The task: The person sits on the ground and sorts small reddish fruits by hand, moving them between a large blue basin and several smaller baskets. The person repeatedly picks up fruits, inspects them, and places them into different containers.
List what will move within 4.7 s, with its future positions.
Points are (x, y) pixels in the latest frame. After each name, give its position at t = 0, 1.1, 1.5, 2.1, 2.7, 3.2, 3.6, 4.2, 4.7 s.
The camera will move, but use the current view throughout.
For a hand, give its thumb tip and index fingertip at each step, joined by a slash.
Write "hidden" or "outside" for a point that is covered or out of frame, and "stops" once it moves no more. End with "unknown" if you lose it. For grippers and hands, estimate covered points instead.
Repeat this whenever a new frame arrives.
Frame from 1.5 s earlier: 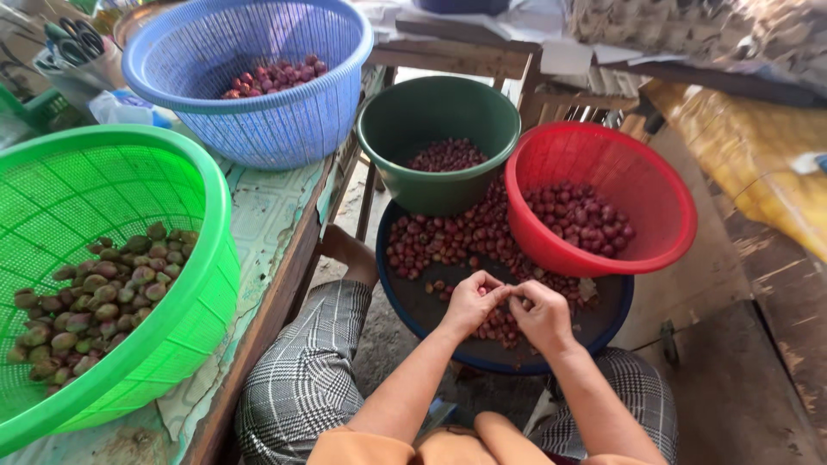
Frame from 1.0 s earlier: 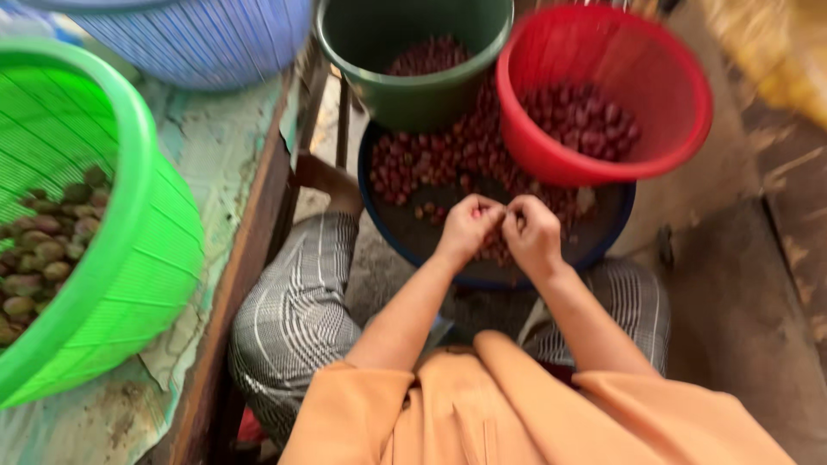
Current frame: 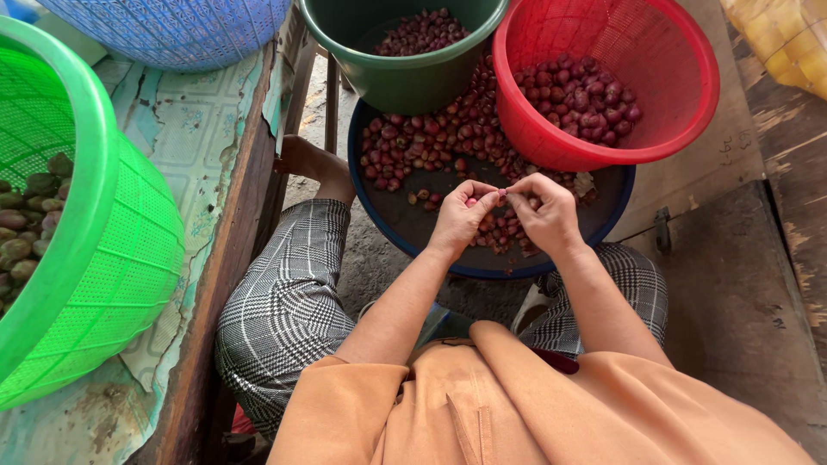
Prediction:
small red shallot: (501, 194) (505, 193) (494, 194) (494, 198) (481, 211) hidden hidden hidden hidden
handful of pale pink shallots: (472, 201) hidden hidden hidden (459, 214) (435, 178) (436, 173) (460, 187) outside
left hand: (497, 194)/(497, 194) (499, 194)/(503, 195) (487, 190)/(490, 191) (496, 194)/(494, 195) (444, 171)/(457, 194) (392, 160)/(434, 151) (387, 154)/(436, 140) (366, 146)/(403, 130) (357, 139)/(378, 132)
right hand: (508, 194)/(511, 191) (512, 194)/(515, 190) (531, 192)/(523, 180) (509, 200)/(502, 185) (488, 206)/(481, 199) (480, 44)/(474, 42) (481, 157)/(457, 180) (460, 150)/(448, 166) outside

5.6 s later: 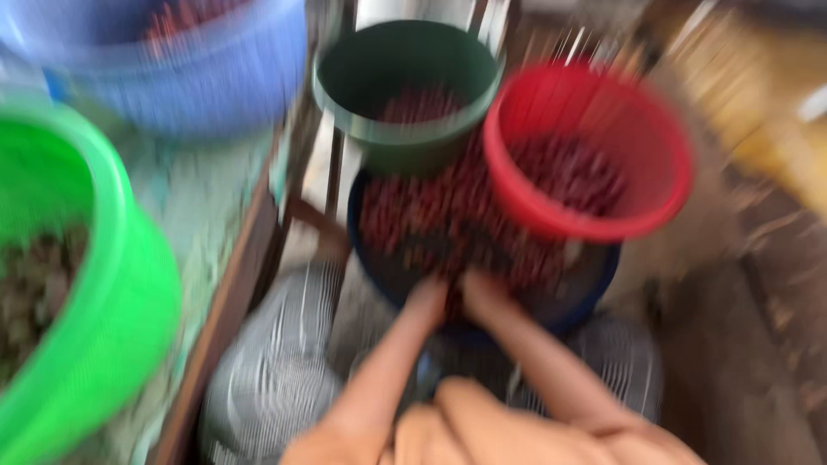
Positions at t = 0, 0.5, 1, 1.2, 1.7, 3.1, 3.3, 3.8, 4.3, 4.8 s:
handful of small red shallots: hidden (443, 270) (435, 274) (432, 275) (425, 279) hidden hidden (468, 285) (448, 281) (450, 283)
left hand: (461, 292)/(460, 263) (452, 255)/(447, 261) (450, 253)/(438, 241) (433, 247)/(464, 253) (415, 248)/(427, 267) (479, 279)/(473, 279) (475, 271)/(475, 271) (452, 252)/(476, 267) (455, 251)/(463, 260) (465, 306)/(473, 299)
right hand: (457, 291)/(459, 284) (462, 264)/(456, 262) (464, 263)/(462, 264) (461, 260)/(459, 258) (561, 272)/(561, 264) (505, 274)/(497, 260) (503, 284)/(506, 267) (475, 278)/(476, 263) (519, 278)/(520, 265) (498, 302)/(489, 282)

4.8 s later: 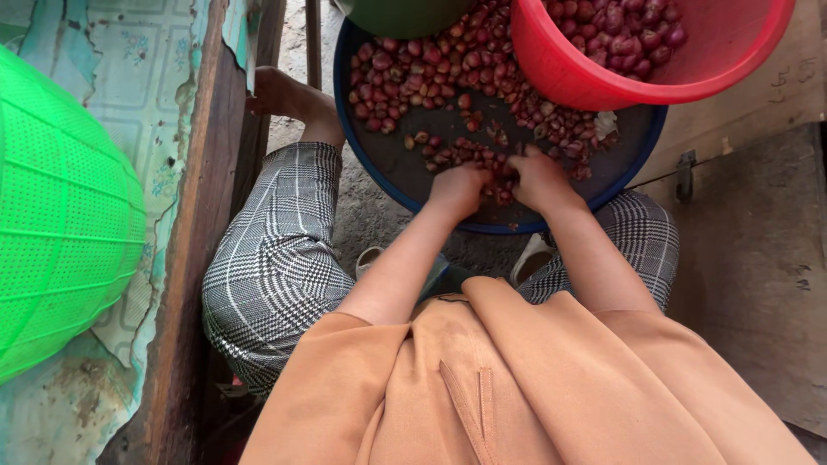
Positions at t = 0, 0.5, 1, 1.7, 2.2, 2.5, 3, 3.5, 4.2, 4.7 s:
dark green plastic bucket: (407, 12) (407, 12) (407, 12) (407, 12) (407, 12) (407, 12) (407, 12) outside outside outside
handful of small red shallots: (462, 164) (464, 166) (474, 172) (487, 180) (475, 157) (455, 153) (439, 139) (410, 112) (372, 97) (326, 71)
left hand: (478, 190)/(486, 181) (464, 141)/(469, 143) (483, 184)/(493, 169) (484, 144)/(500, 166) (458, 119)/(471, 140) (444, 115)/(451, 138) (430, 119)/(435, 126) (389, 84)/(397, 106) (336, 65)/(351, 79) (287, 41)/(313, 67)
right hand: (514, 184)/(505, 163) (506, 167)/(507, 143) (534, 152)/(531, 148) (509, 160)/(505, 149) (537, 125)/(534, 117) (526, 153)/(526, 143) (451, 58)/(444, 29) (442, 26)/(432, 9) (438, 67)/(423, 55) (441, 78)/(424, 57)

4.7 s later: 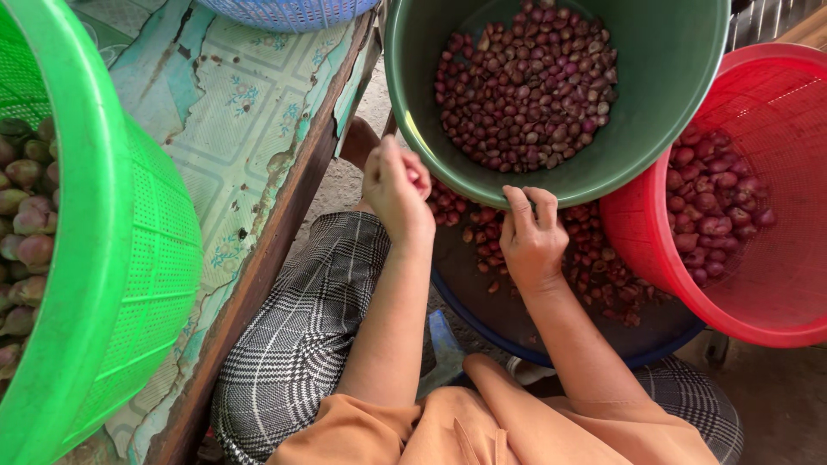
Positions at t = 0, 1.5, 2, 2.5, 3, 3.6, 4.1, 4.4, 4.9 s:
dark green plastic bucket: (553, 75) (524, 75) (533, 64) (531, 63) (530, 48) (532, 58) (534, 62) (535, 67) (538, 71)
left hand: (387, 138)/(402, 167) (441, 126)/(432, 87) (440, 125)/(431, 87) (440, 123)/(436, 88) (446, 122)/(439, 87) (449, 125)/(446, 94) (449, 125)/(448, 94) (449, 125)/(448, 95) (437, 125)/(430, 95)
right hand: (519, 207)/(511, 188) (582, 58)/(579, 53) (562, 90)/(544, 86) (603, 47)/(586, 48) (514, 68)/(515, 59) (607, 40)/(599, 36) (575, 59)/(584, 47) (569, 74)/(573, 64) outside/(585, 10)

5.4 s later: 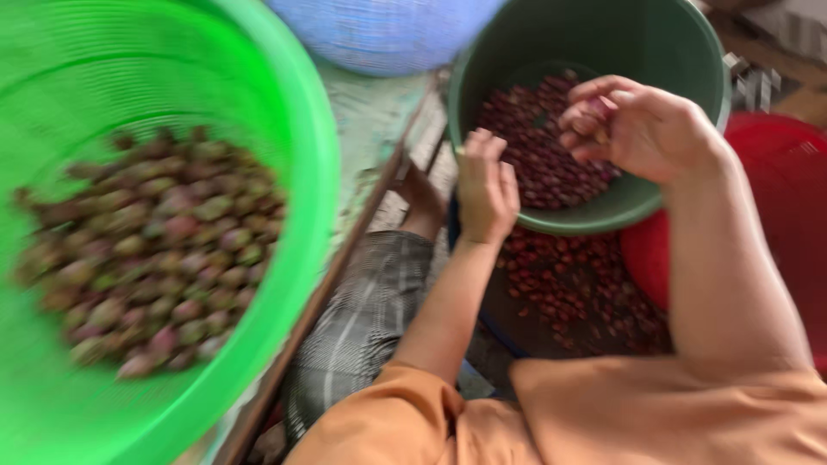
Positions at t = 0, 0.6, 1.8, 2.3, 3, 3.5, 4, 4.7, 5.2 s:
dark green plastic bucket: (588, 110) (570, 109) (543, 166) (547, 174) (553, 188) stops
handful of red shallots: hidden hidden hidden hidden hidden (566, 331) (548, 316) (524, 296) (533, 299)
left hand: (502, 164)/(497, 139) (566, 200)/(543, 185) (559, 179)/(553, 141) unknown
right hand: (622, 93)/(580, 95) (435, 254)/(418, 163) (759, 384)/(777, 347) (604, 360)/(604, 347) (612, 338)/(615, 318) (599, 340)/(602, 317) (608, 326)/(615, 315) (590, 328)/(598, 319) (573, 317)/(569, 298)

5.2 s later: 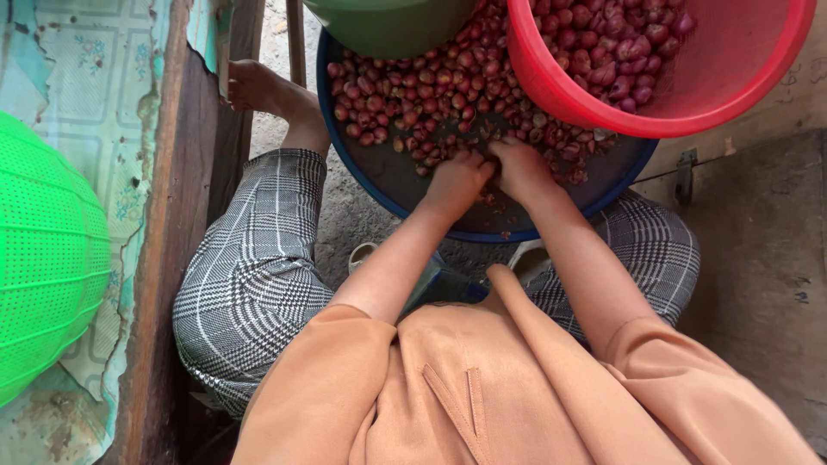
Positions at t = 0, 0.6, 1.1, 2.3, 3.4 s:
handful of red shallots: (454, 166) (463, 166) hidden hidden (441, 151)
left hand: (480, 187)/(491, 169) (432, 131)/(462, 148) (456, 170)/(463, 165) (436, 121)/(442, 122) (430, 115)/(439, 134)
right hand: (502, 168)/(491, 150) (497, 151)/(493, 135) (488, 160)/(487, 144) (458, 154)/(462, 145) (544, 148)/(549, 139)

